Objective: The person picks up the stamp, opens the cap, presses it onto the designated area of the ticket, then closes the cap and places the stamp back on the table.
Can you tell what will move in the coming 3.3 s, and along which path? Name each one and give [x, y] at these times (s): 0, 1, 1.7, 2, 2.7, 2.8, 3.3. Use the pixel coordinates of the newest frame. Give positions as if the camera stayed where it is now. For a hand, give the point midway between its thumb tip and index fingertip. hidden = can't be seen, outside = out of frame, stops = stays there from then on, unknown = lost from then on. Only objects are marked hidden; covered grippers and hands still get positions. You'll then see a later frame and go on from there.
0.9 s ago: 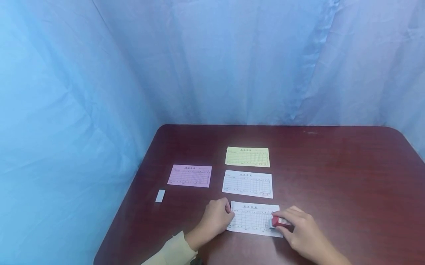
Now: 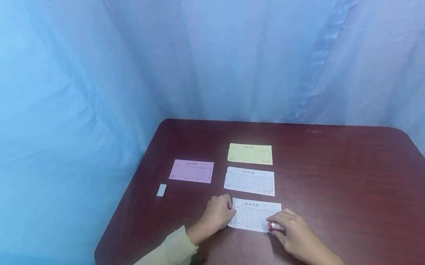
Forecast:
white paper ticket: [256, 216] [255, 215] [255, 215] [254, 214] [252, 209] [250, 206] [233, 184]
red stamp: [276, 227] [276, 227] [275, 226] [278, 224] [294, 208] stops
left hand: [234, 209] [234, 209] [234, 208] [234, 207] [232, 201] [230, 199] [215, 178]
right hand: [272, 225] [273, 225] [274, 227] [276, 222] [291, 206] stops

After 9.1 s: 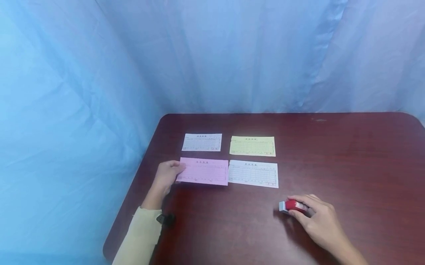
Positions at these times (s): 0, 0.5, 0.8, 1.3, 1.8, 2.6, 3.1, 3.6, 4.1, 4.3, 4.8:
pink paper ticket: [203, 171] [229, 187] [240, 193] [249, 196] [255, 207] stops
red stamp: [293, 206] [293, 206] [295, 205] [296, 206] [289, 212] [277, 219] [277, 220] [277, 221] [276, 221] [276, 221] [288, 203]
left hand: [189, 165] [213, 178] [224, 184] [233, 187] [236, 199] stops
right hand: [290, 204] [291, 203] [293, 203] [294, 204] [286, 210] [274, 218] [274, 219] [274, 220] [274, 221] [274, 221] [283, 204]

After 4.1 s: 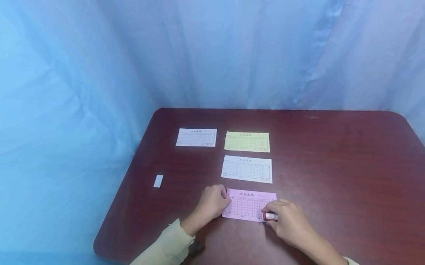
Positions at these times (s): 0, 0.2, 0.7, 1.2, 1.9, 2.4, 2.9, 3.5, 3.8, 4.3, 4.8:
pink paper ticket: [250, 205] [250, 205] [249, 205] [238, 200] [202, 167] [200, 165] [196, 162] stops
red stamp: [270, 216] [270, 216] [282, 199] [278, 203] [275, 207] stops
left hand: [229, 199] [229, 199] [229, 198] [222, 192] [189, 162] [187, 159] [183, 158] [182, 159] [182, 158] stops
right hand: [268, 216] [268, 216] [277, 200] [275, 201] [272, 205] stops

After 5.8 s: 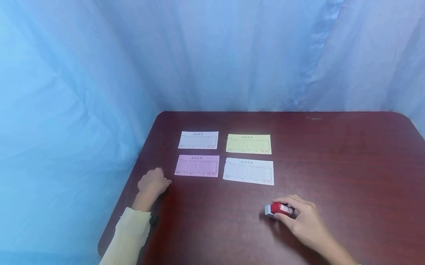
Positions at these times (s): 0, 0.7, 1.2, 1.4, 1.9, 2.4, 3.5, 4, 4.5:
red stamp: [279, 209] [279, 209] [281, 205] [281, 205] [281, 203] [283, 202] stops
pale stamp cap: [166, 182] [174, 178] [180, 176] [185, 178] [199, 182] [206, 185] [228, 188] [232, 191] [238, 194]
left hand: [170, 180] [177, 177] [185, 176] [190, 176] [204, 178] [211, 180] [233, 185] [236, 187] [243, 191]
right hand: [276, 207] [277, 207] [279, 203] [280, 203] [280, 201] [282, 198] stops

